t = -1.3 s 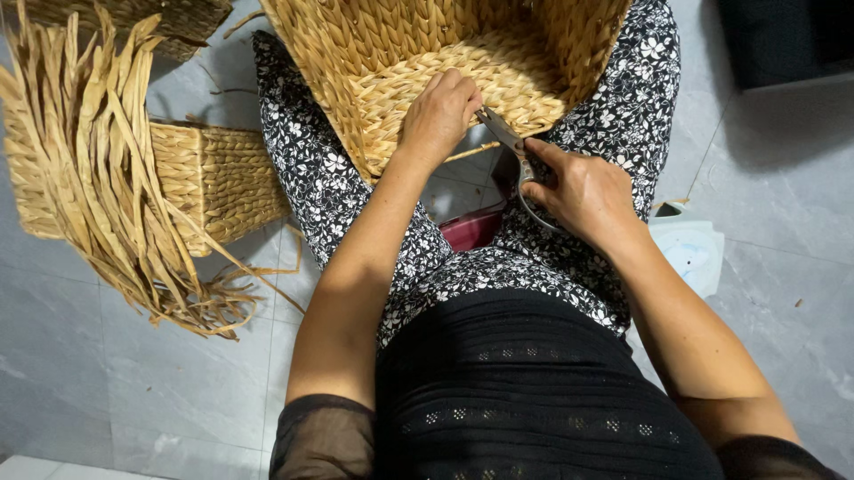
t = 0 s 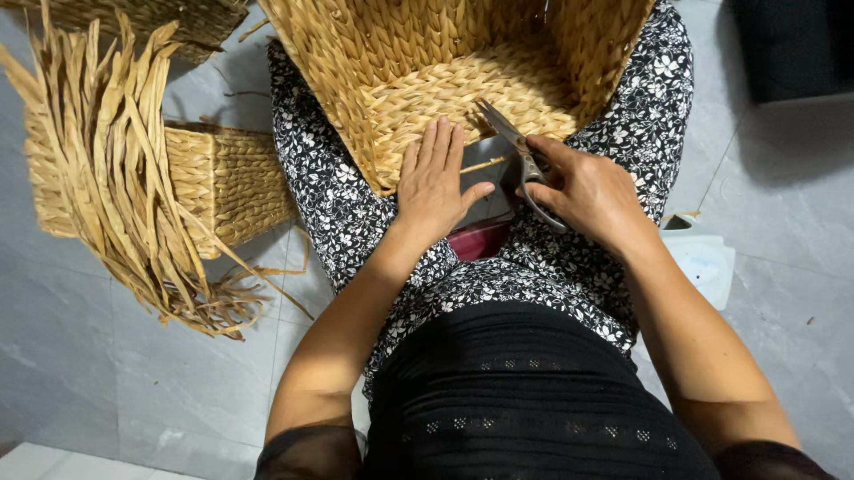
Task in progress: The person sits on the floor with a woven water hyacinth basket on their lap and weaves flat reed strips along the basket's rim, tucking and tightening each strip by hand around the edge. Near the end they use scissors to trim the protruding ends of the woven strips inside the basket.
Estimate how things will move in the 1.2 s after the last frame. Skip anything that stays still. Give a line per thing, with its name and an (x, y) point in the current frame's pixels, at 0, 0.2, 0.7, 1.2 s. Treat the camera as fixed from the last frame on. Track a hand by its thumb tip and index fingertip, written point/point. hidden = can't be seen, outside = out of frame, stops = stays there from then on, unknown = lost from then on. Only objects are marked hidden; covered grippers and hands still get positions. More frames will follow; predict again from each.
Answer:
metal scissors: (523, 155) (514, 153) (480, 135) (443, 115)
large open woven water hyacinth basket: (458, 72) (460, 71) (467, 68) (477, 64)
left hand: (492, 185)/(455, 125) (478, 184)/(454, 124) (434, 171)/(433, 128) (445, 171)/(438, 138)
right hand: (526, 193)/(533, 135) (519, 190)/(525, 136) (485, 166)/(485, 115) (450, 136)/(447, 100)

